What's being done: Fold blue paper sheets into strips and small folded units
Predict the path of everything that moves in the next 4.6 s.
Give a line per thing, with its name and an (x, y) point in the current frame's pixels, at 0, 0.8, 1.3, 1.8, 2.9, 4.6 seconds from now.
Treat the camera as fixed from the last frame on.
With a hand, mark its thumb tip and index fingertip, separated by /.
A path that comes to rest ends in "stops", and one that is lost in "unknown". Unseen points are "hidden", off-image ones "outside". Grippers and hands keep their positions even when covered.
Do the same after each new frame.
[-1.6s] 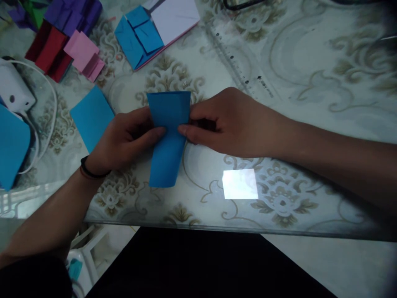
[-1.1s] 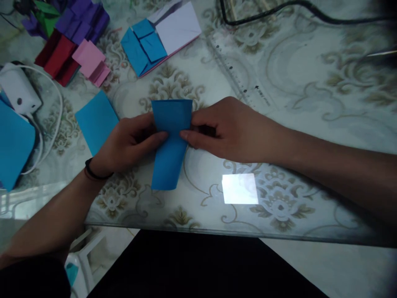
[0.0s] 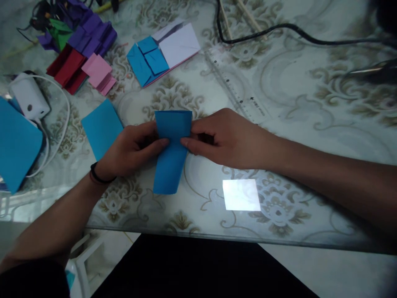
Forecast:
left hand: (170, 146)/(177, 138) (170, 144)/(174, 138) (170, 143)/(176, 136) (169, 144)/(174, 137) (168, 143)/(167, 146) (167, 141)/(163, 147)

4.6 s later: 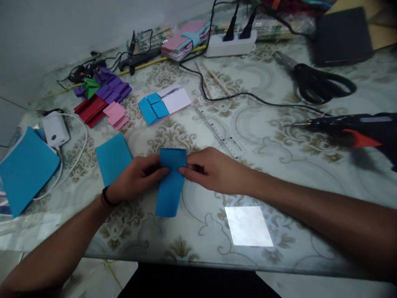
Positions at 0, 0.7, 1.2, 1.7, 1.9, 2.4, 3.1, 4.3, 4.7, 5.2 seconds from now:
left hand: (169, 170)/(166, 174) (170, 170)/(165, 175) (169, 170)/(171, 171) (170, 170)/(170, 172) (170, 171)/(172, 170) (170, 171)/(175, 165) stops

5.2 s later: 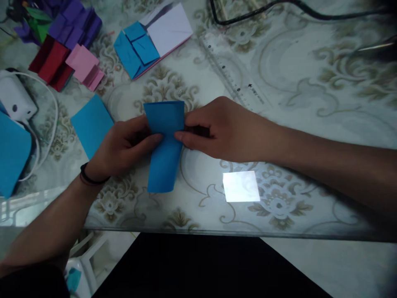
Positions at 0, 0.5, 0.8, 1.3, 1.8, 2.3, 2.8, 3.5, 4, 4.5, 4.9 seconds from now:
folded blue paper strip: (164, 146) (165, 145) (166, 145) (165, 144) (166, 144) (167, 142) (168, 140) (168, 139) (167, 141) stops
right hand: (177, 137)/(196, 144) (177, 137)/(199, 142) (178, 137)/(203, 142) (177, 137)/(206, 140) (178, 136)/(207, 140) (179, 137)/(206, 142) (180, 135)/(205, 142) (177, 134)/(210, 136) (178, 136)/(203, 142) stops

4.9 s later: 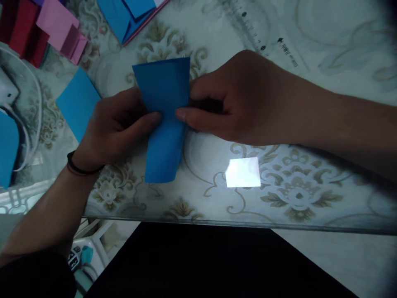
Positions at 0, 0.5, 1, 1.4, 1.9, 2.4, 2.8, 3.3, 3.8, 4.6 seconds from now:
left hand: (156, 114)/(168, 111) (157, 114)/(167, 106) (160, 120)/(168, 107) (160, 119)/(170, 110) (159, 118)/(168, 108) (161, 121)/(165, 104) (159, 120)/(170, 108) stops
right hand: (180, 118)/(210, 122) (180, 114)/(208, 122) (183, 114)/(209, 119) (179, 113)/(219, 114) (178, 112)/(218, 112) (177, 110)/(211, 115) (176, 110)/(218, 112) (176, 112)/(221, 115) (180, 113)/(209, 116) (186, 111)/(202, 142)

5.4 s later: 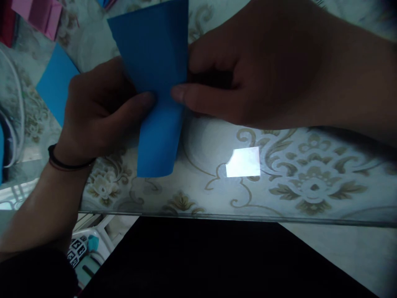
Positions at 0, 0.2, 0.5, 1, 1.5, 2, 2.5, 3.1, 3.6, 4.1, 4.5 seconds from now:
folded blue paper strip: (159, 99) (159, 100) (159, 99) (155, 116) (151, 124) (149, 125) (149, 126) (150, 125) (149, 125) (150, 119) (150, 117)
left hand: (153, 104)/(163, 87) (156, 107)/(162, 92) (154, 116)/(160, 94) (148, 99)/(154, 93) (143, 101)/(147, 110) (142, 98)/(148, 109) (142, 98)/(153, 104) (143, 98)/(152, 104) (143, 99)/(153, 105) (141, 96)/(149, 110) (141, 96)/(151, 108)
right hand: (171, 91)/(219, 93) (172, 89)/(220, 92) (169, 93)/(213, 96) (168, 99)/(208, 104) (162, 99)/(196, 107) (162, 98)/(196, 106) (160, 98)/(196, 106) (160, 97)/(196, 107) (160, 97)/(195, 107) (147, 82)/(185, 107) (153, 83)/(184, 108)

